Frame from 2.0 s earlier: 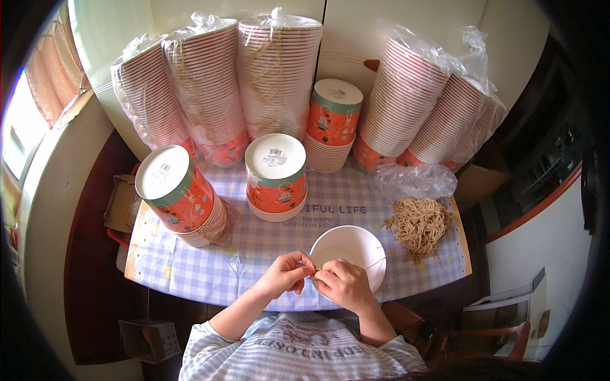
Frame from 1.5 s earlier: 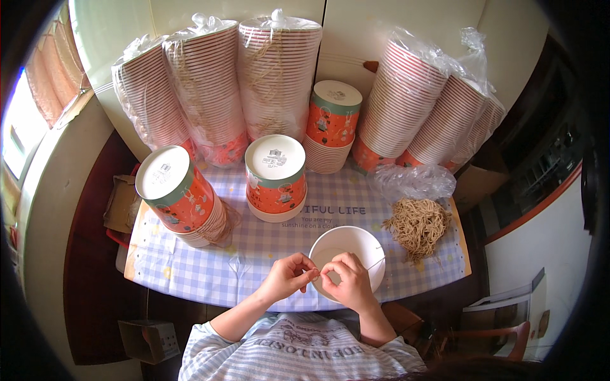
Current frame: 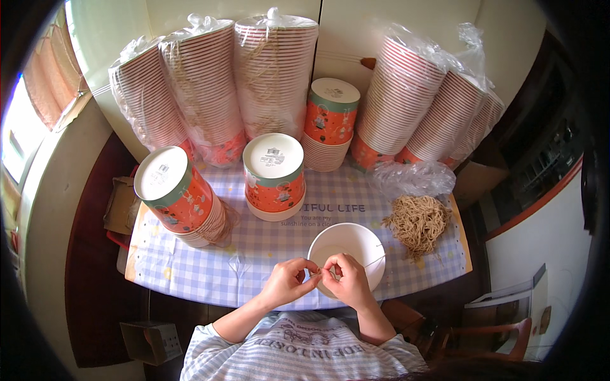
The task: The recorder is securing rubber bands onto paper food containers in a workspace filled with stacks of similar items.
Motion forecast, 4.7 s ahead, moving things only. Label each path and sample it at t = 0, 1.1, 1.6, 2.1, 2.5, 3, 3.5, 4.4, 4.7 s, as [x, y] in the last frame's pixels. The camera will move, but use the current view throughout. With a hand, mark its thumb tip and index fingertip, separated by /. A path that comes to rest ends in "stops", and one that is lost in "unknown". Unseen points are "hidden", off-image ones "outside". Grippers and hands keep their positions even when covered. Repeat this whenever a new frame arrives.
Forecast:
left hand: [318, 277]/[315, 271] [317, 276]/[315, 268] [318, 274]/[315, 270] [315, 274]/[312, 271] [317, 275]/[313, 272] [314, 273]/[314, 270] [312, 271]/[315, 265] [309, 265]/[309, 264] [307, 266]/[308, 264]
right hand: [324, 271]/[329, 266] [325, 268]/[325, 264] [323, 269]/[325, 266] [323, 271]/[325, 268] [323, 270]/[327, 268] [323, 272]/[327, 268] [322, 274]/[326, 270] [319, 277]/[323, 266] [316, 272]/[320, 258]

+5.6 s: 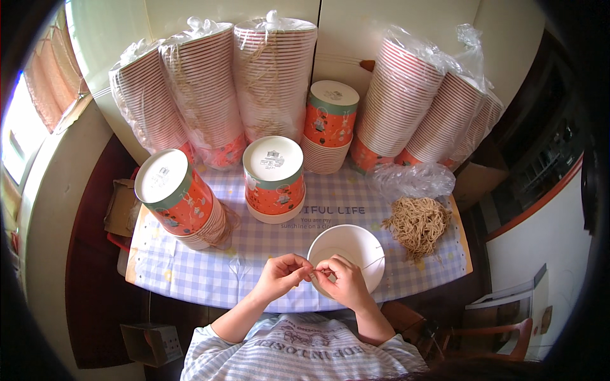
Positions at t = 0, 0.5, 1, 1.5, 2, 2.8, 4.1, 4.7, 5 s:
left hand: [307, 267]/[310, 268] [308, 266]/[309, 264] [313, 268]/[313, 263] [319, 278]/[317, 274] [315, 276]/[311, 274] [314, 270]/[312, 269] [316, 272]/[316, 266] stops
right hand: [315, 274]/[319, 269] [315, 275]/[319, 263] [323, 270]/[325, 266] [327, 270]/[329, 267] [325, 272]/[327, 269] [322, 275]/[324, 268] [327, 267]/[328, 263] stops

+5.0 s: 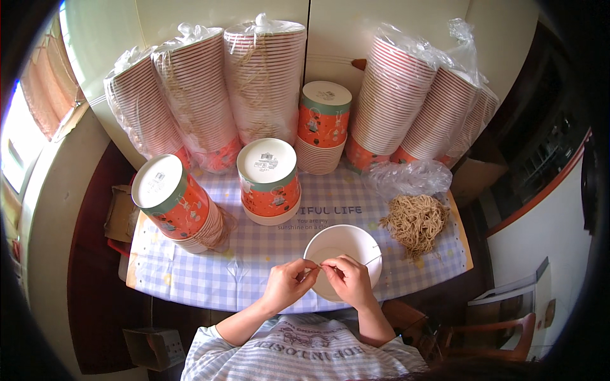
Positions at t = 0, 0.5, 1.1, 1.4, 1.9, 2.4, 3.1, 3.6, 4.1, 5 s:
piece of tan twine: [320, 266] [320, 266] [317, 271] [320, 272] [319, 272] [319, 271] [319, 275] [324, 277] [321, 282] [330, 280]
left hand: [315, 274]/[314, 268] [315, 272]/[313, 268] [314, 275]/[313, 269] [316, 277]/[314, 272] [312, 272]/[309, 271] [310, 272]/[307, 270] [308, 273]/[305, 271] [310, 277]/[310, 274] [310, 275]/[308, 276] [325, 284]/[323, 279]
right hand: [325, 268]/[325, 263] [325, 268]/[325, 263] [320, 273]/[321, 267] [321, 272]/[323, 269] [322, 273]/[326, 270] [325, 274]/[328, 269] [329, 273]/[333, 274] [332, 275]/[337, 276] [329, 281]/[334, 283] [331, 276]/[340, 259]

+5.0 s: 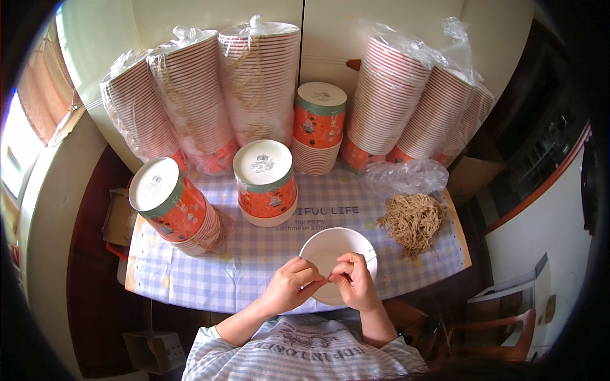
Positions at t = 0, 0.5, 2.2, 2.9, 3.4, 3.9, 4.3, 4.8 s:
orange paper bucket with white inside: [338, 263] [337, 266] [323, 232] stops
piece of tan twine: [328, 280] [320, 284] [325, 278] [326, 275] [311, 282] [311, 278] stops
left hand: [323, 284]/[321, 279] [294, 287]/[292, 282] [303, 275]/[305, 274] [306, 273]/[307, 272] [302, 274]/[311, 274] [308, 276]/[306, 271] stops
right hand: [328, 276]/[338, 259] [334, 294]/[338, 282] [317, 292]/[316, 292] [323, 292]/[324, 290] [309, 292]/[311, 290] [310, 289]/[314, 289] [308, 284]/[312, 285] [308, 284]/[311, 282]

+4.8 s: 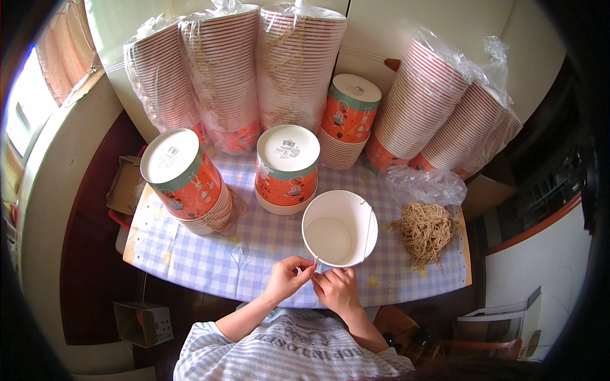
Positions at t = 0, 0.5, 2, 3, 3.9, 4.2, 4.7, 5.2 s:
orange paper bucket with white inside: [339, 229] [339, 229] [324, 247] [177, 157] [186, 168] stops
piece of tan twine: [316, 270] [319, 271] [313, 256] hidden hidden hidden hidden hidden
left hand: [313, 268]/[312, 267] [315, 263]/[311, 262] [291, 255]/[293, 246] [192, 201]/[135, 162] [185, 196]/[149, 162] unknown
right hand: [314, 279]/[318, 278] [320, 281]/[321, 283] [347, 295]/[370, 263] [189, 106]/[206, 112] [196, 130]/[202, 136] [197, 131]/[202, 139] [205, 139]/[212, 144] [270, 173]/[272, 157]

